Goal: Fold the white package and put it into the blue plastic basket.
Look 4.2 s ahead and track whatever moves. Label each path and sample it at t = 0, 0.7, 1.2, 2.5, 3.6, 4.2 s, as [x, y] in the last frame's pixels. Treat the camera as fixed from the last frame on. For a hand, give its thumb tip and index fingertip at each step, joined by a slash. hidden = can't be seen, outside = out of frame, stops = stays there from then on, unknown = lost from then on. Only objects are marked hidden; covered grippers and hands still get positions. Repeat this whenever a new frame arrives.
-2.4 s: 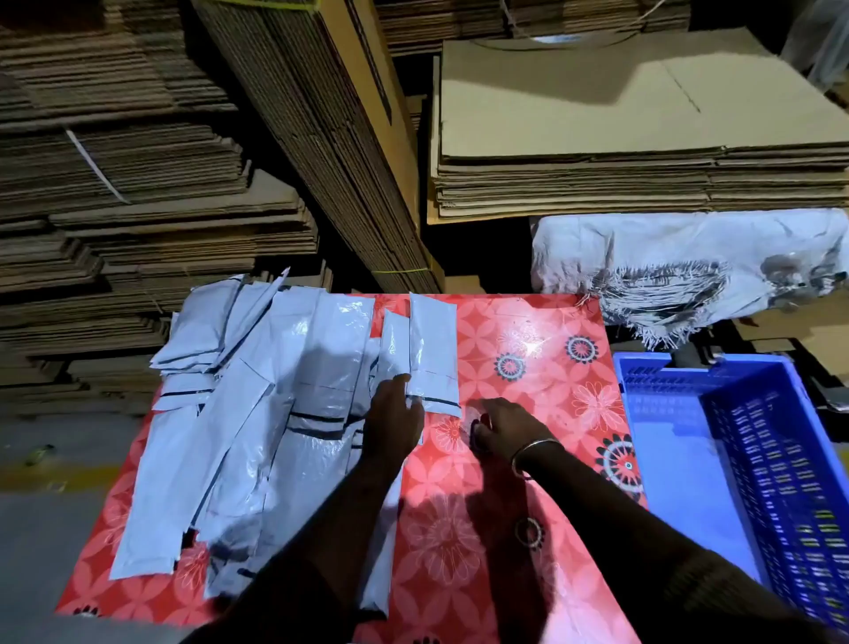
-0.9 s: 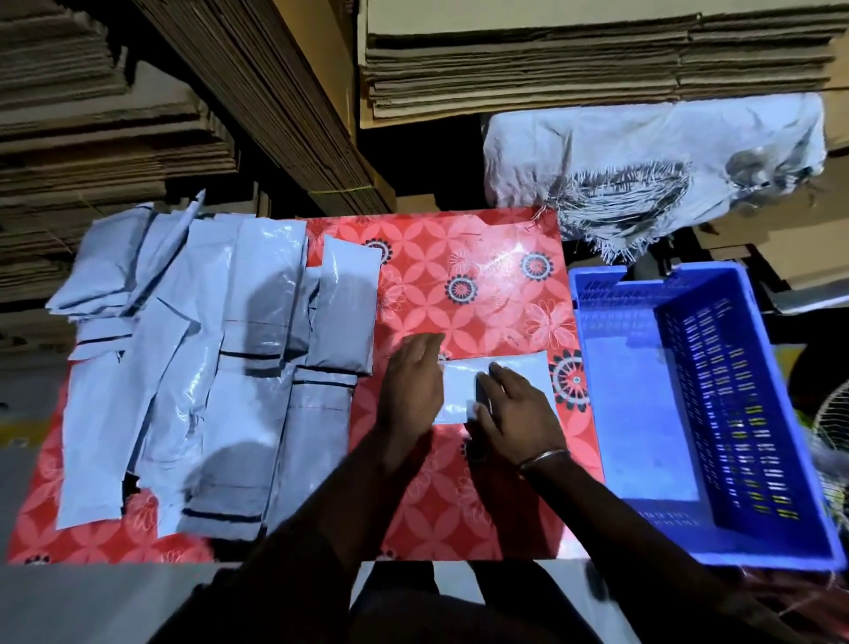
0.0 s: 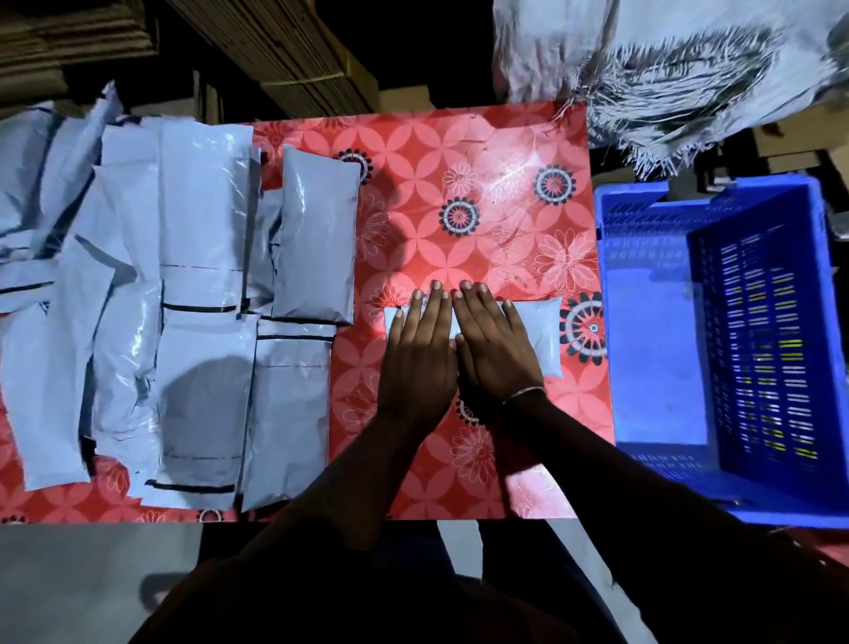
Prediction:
left hand: [450, 339]/[442, 296] [429, 342]/[412, 299] [435, 355]/[434, 284] [446, 319]/[440, 284] [437, 335]/[418, 293] [429, 346]/[399, 305]
right hand: [463, 339]/[464, 295] [521, 351]/[549, 299] [522, 357]/[518, 301] [474, 328]/[477, 292] [499, 335]/[518, 289] [553, 350]/[574, 309]

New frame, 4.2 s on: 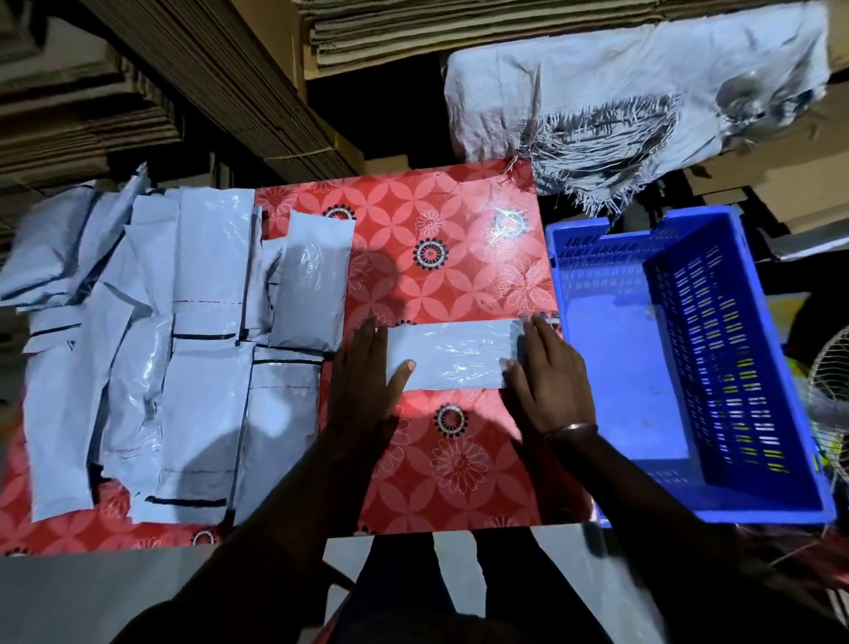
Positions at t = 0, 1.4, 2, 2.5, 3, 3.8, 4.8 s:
white plastic mailer package: [454, 355] [592, 302] [566, 294] hidden hidden hidden hidden
white plastic mailer package: [212, 268] [212, 268] [212, 268] [212, 268] [212, 268] [217, 268] [460, 347]
left hand: [406, 363]/[380, 330] [600, 330]/[603, 324] [588, 318]/[598, 307] [510, 341]/[516, 332] [214, 449]/[218, 441] [183, 417]/[184, 402] [401, 384]/[398, 380]
right hand: [515, 359]/[531, 323] [610, 317]/[593, 312] [572, 322]/[562, 318] [567, 258]/[547, 256] [276, 379]/[269, 379] [235, 329]/[241, 333] [525, 334]/[517, 328]

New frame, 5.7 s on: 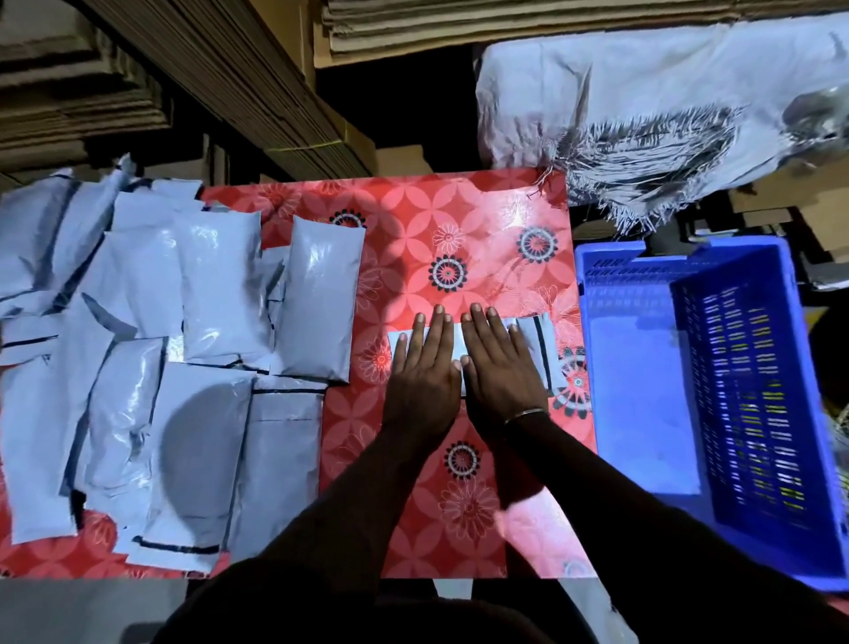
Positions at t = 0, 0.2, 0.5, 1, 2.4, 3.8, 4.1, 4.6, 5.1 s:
white plastic mailer package: [472, 356] [472, 355] [471, 355] [479, 357] [491, 377] [479, 374] [485, 376] [495, 376] [514, 409]
left hand: [452, 361]/[444, 321] [452, 360]/[443, 318] [454, 359]/[447, 318] [438, 371]/[410, 320] [428, 435]/[426, 427] [457, 380]/[445, 335] [441, 390]/[413, 340] [453, 386]/[432, 337] [492, 411]/[467, 402]
right hand: [470, 357]/[473, 318] [470, 356]/[473, 315] [472, 356]/[475, 316] [525, 356]/[555, 308] [564, 419]/[574, 416] [484, 374]/[497, 329] [542, 372]/[567, 328] [551, 419]/[544, 380] [555, 440]/[557, 400]

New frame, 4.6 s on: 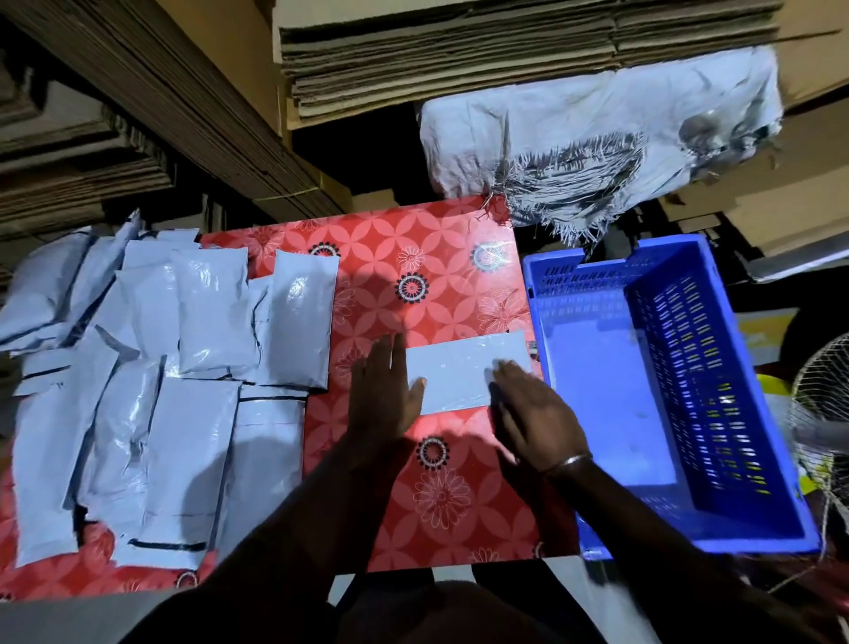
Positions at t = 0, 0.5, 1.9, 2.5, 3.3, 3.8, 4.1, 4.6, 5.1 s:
white plastic mailer package: [458, 373] [479, 403] [551, 327] [566, 342] hidden hidden hidden hidden hidden
white plastic mailer package: [183, 471] [183, 471] [183, 471] [183, 471] [101, 483] [57, 490] [55, 459] [211, 381] [427, 367]
left hand: [419, 383]/[398, 342] [456, 403]/[434, 397] [594, 354]/[578, 358] [542, 357]/[545, 363] [95, 501]/[30, 497] [41, 483]/[8, 465] [52, 483]/[12, 453] [182, 433]/[143, 380] [394, 430]/[395, 375]
right hand: [505, 403]/[497, 369] [510, 422]/[512, 388] [561, 349]/[552, 344] [582, 306]/[560, 304] [206, 468]/[202, 463] [131, 482]/[115, 481] [52, 472]/[65, 425] [216, 370]/[239, 376] [468, 376]/[470, 377]

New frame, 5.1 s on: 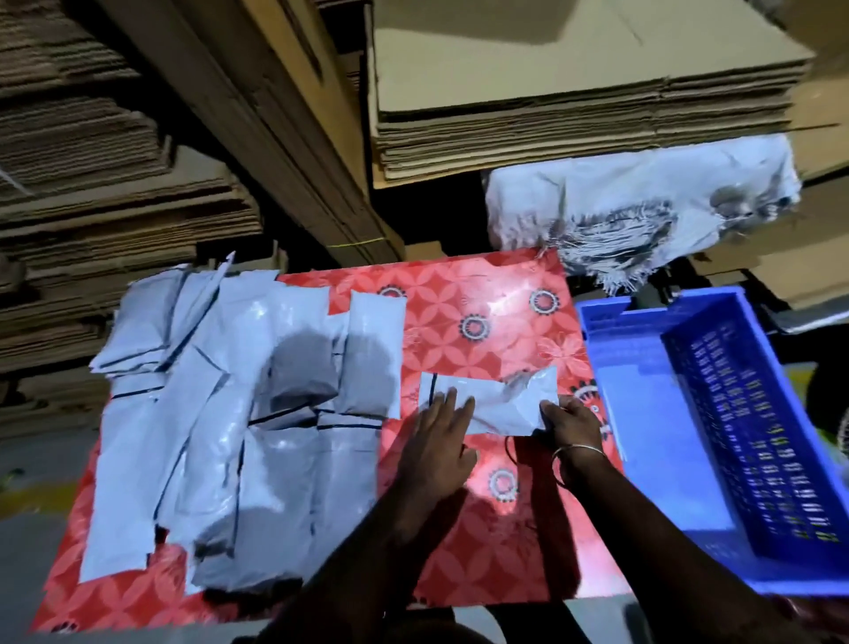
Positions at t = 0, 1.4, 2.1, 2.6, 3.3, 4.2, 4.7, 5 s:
white plastic mailer package: [488, 402] [504, 413] [503, 411] [500, 409] [509, 378] [512, 415] stops
left hand: [470, 459]/[467, 406] [495, 403]/[490, 369] [491, 409]/[465, 371] [482, 422]/[456, 380] [467, 402]/[469, 391] [494, 415]/[484, 380] [494, 413]/[486, 379] [492, 426]/[465, 385]
right hand: [539, 409]/[542, 409] [506, 410]/[502, 377] [533, 405]/[551, 364] [550, 415]/[553, 374] [573, 387]/[572, 374] [513, 419]/[506, 386] [513, 417]/[509, 381] [541, 423]/[556, 378]

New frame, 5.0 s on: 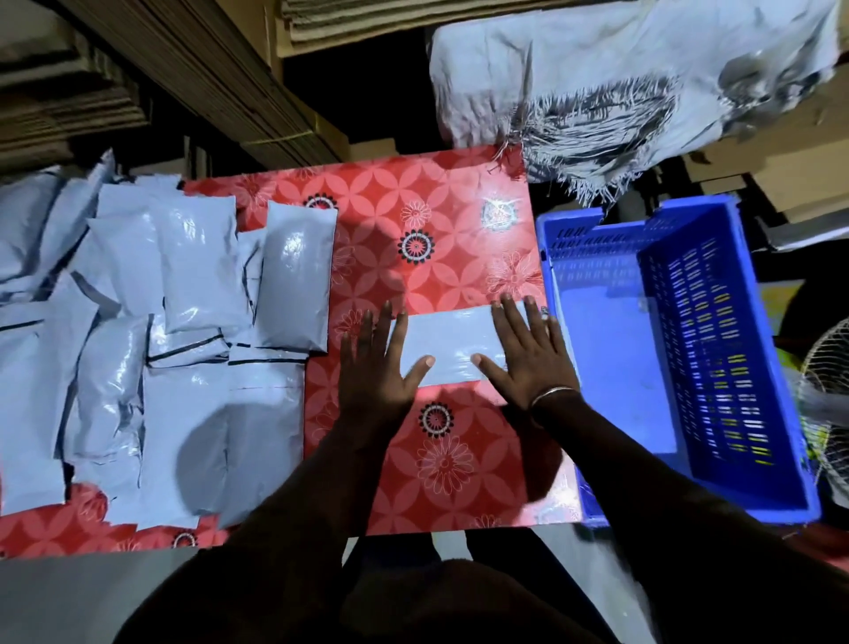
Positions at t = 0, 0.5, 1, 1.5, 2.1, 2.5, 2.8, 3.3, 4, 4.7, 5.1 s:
white plastic mailer package: [454, 345] [465, 359] [562, 389] [623, 303] [568, 303] [567, 297] [576, 295] hidden hidden hidden hidden
white plastic mailer package: [200, 263] [200, 263] [200, 263] [200, 263] [200, 263] [200, 263] [200, 263] [200, 263] [195, 266] [171, 271] [356, 305]
left hand: [427, 360]/[399, 316] [433, 373]/[406, 342] [527, 395]/[521, 370] [613, 382]/[603, 343] [601, 393]/[585, 358] [600, 376]/[554, 330] [611, 359]/[599, 341] [422, 371]/[423, 351] [164, 350]/[147, 320] [187, 323]/[193, 316] [369, 335]/[372, 336]
right hand: [481, 356]/[503, 307] [514, 369]/[527, 319] [584, 393]/[577, 378] [628, 330]/[621, 323] [578, 308]/[569, 310] [578, 291]/[563, 296] [591, 283]/[575, 289] [485, 260]/[476, 266] [219, 322]/[238, 329] [216, 310]/[214, 309] [396, 340]/[389, 317]

